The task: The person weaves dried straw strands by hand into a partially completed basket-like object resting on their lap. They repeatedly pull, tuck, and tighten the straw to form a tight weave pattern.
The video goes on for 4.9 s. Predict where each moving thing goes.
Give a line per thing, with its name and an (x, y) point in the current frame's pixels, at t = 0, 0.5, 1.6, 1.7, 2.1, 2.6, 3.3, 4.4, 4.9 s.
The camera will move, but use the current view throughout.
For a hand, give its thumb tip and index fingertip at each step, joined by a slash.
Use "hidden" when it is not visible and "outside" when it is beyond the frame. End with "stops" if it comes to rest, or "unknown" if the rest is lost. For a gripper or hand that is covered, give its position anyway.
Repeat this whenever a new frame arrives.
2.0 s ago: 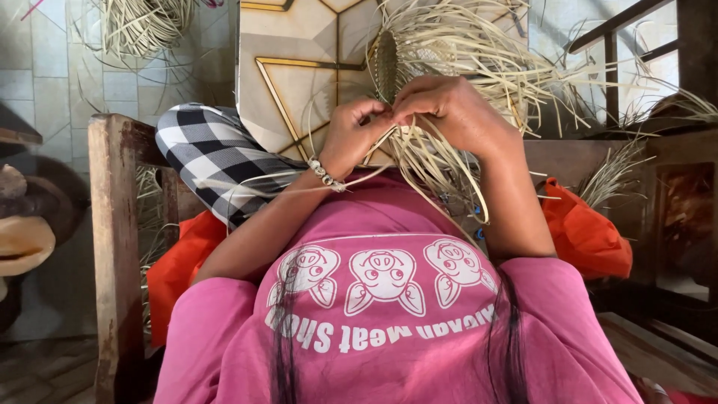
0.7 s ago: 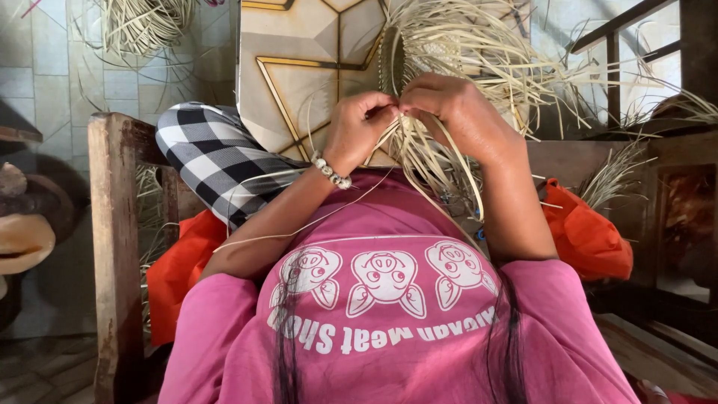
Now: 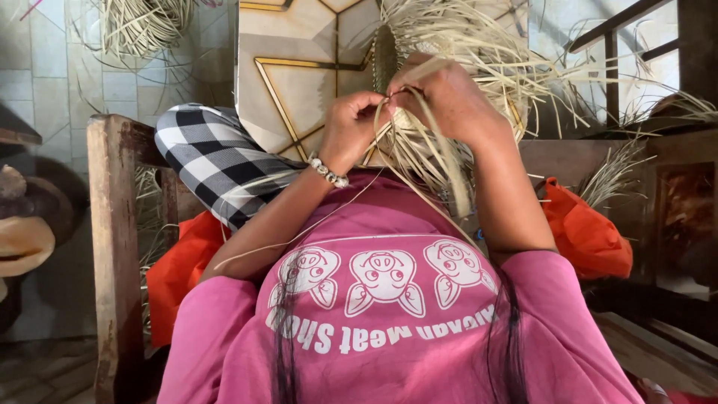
partially woven straw basket: (417, 63) (415, 64) (414, 68) (414, 66) (417, 70) (421, 70) (425, 68) (439, 60) (445, 57)
left hand: (396, 107)/(397, 109) (401, 119)/(394, 120) (402, 120)/(398, 120) (403, 120)/(400, 119) (398, 102)/(397, 107) (399, 106)/(398, 105) (388, 103)/(385, 101) (411, 149)/(411, 140) (365, 45)/(369, 70)
right hand: (394, 97)/(393, 101) (409, 117)/(410, 123) (383, 90)/(391, 88) (395, 85)/(403, 96) (453, 173)/(464, 176) (414, 152)/(427, 153) (400, 145)/(422, 149) (412, 138)/(434, 139) (420, 132)/(441, 139)

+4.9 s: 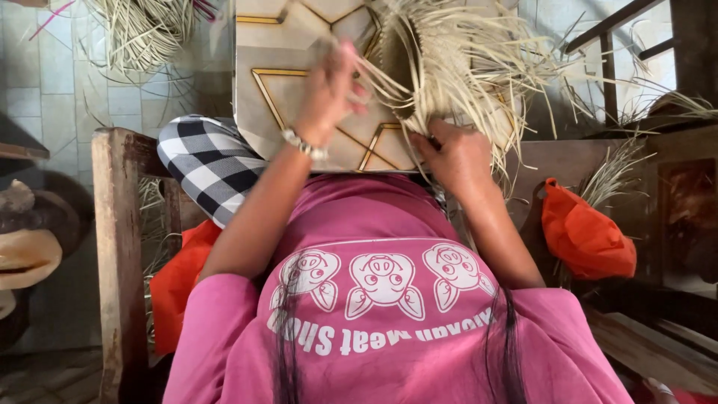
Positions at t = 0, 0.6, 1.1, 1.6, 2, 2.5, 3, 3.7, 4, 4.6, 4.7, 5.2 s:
partially woven straw basket: (435, 63) (423, 66) (421, 60) (409, 59) (410, 63) (417, 67) (413, 64) (414, 63) (411, 54) (413, 56) (412, 56) (416, 62)
left hand: (356, 54)/(362, 78) (395, 100)/(390, 93) (399, 94)/(396, 91) (387, 86)/(382, 87) (402, 97)/(392, 96) (406, 108)/(396, 103) (387, 106)/(384, 109) (412, 134)/(411, 130) (370, 87)/(377, 80) (376, 93)/(363, 102) (380, 97)/(362, 108) (320, 79)/(324, 93)
right hand: (415, 137)/(435, 143) (399, 146)/(412, 141) (457, 149)/(464, 118) (522, 165)/(525, 147) (432, 110)/(424, 92) (422, 99)/(417, 92) (368, 118)/(370, 122) (404, 89)/(395, 84) (394, 77)/(382, 78) (391, 91)/(380, 90) (389, 96)/(382, 93) (396, 96)/(395, 102)

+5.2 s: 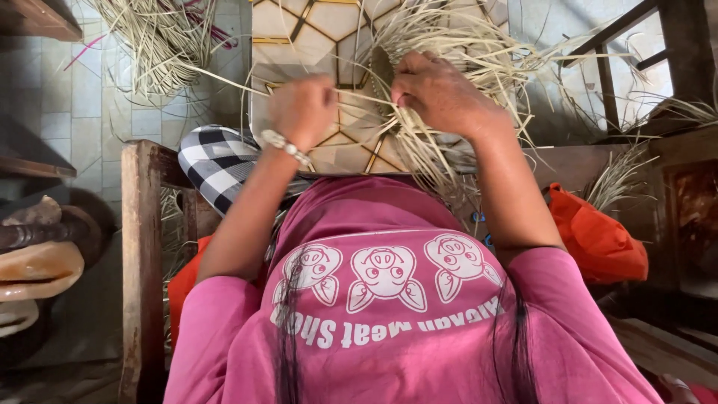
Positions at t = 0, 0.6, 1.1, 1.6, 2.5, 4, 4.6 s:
partially woven straw basket: (415, 70) (411, 68) (411, 68) (409, 70) (407, 70) (372, 81) (370, 83)
left hand: (329, 89)/(332, 102) (390, 91)/(387, 91) (221, 40)/(229, 18) (357, 113)/(362, 118) (127, 156)/(134, 147) (352, 124)/(348, 123) (342, 115)/(341, 116)
right hand: (398, 101)/(397, 107) (396, 100)/(395, 102) (390, 108)/(390, 110) (387, 111)/(387, 114) (397, 105)/(394, 109) (397, 136)/(395, 109) (402, 153)/(398, 123)

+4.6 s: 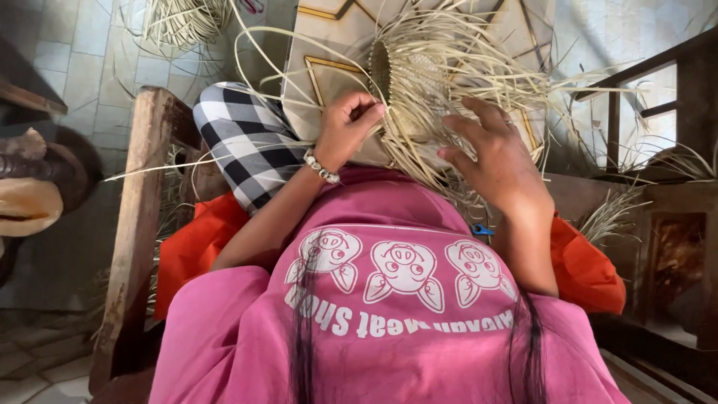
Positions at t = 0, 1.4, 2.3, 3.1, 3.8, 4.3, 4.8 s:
partially woven straw basket: (417, 76) (417, 77) (419, 74) (434, 83) (463, 81) (464, 86) (461, 90)
left hand: (382, 102)/(380, 104) (386, 112)/(384, 112) (388, 120)/(384, 118) (397, 124)/(399, 126) (423, 117)/(421, 120) (421, 120)/(420, 128) (419, 120)/(419, 127)
right hand: (439, 152)/(441, 122) (413, 120)/(409, 114) (383, 111)/(382, 105) (410, 94)/(399, 98) (451, 107)/(443, 96) (433, 114)/(418, 89) (433, 103)/(439, 75)

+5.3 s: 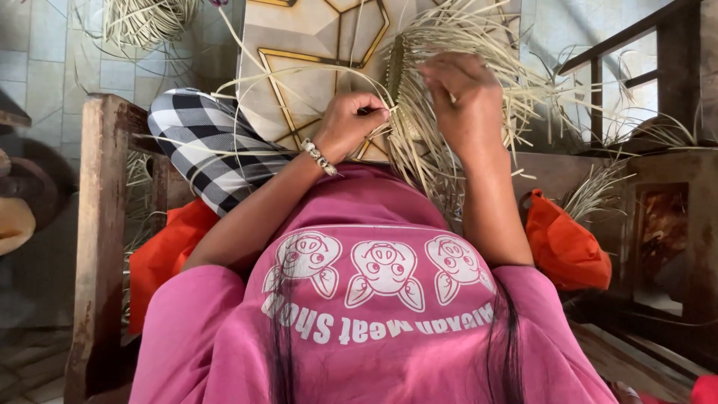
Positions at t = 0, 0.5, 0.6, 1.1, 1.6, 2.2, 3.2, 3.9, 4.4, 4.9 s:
left hand: (388, 113)/(389, 117) (387, 112)/(386, 113) (388, 112)/(384, 117) (390, 118)/(386, 122) (389, 115)/(392, 112) (389, 114)/(391, 111) (377, 118)/(387, 117) (398, 114)/(396, 112) (397, 116)/(395, 112) (400, 125)/(389, 125)
right hand: (429, 72)/(418, 65) (383, 91)/(379, 95) (379, 96)/(378, 97) (394, 95)/(385, 100) (396, 131)/(397, 131) (421, 121)/(422, 113) (396, 142)/(408, 162) (432, 134)/(431, 123) (401, 141)/(403, 134) (397, 87)/(401, 107)

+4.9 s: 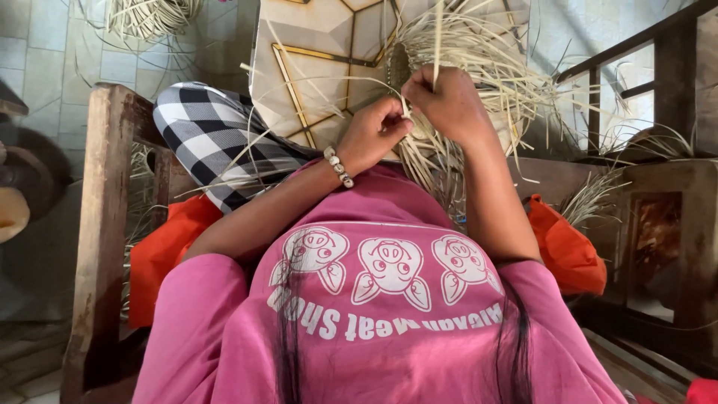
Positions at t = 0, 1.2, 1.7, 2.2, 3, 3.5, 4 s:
left hand: (410, 125)/(399, 124) (408, 124)/(401, 123) (408, 121)/(402, 127) (410, 120)/(407, 123) (412, 116)/(416, 108) (412, 109)/(415, 109) (416, 109)/(405, 122)
right hand: (411, 88)/(414, 107) (400, 108)/(400, 104) (401, 106)/(403, 101) (425, 125)/(425, 128) (418, 136)/(435, 145) (424, 99)/(419, 114) (578, 108)/(501, 32)

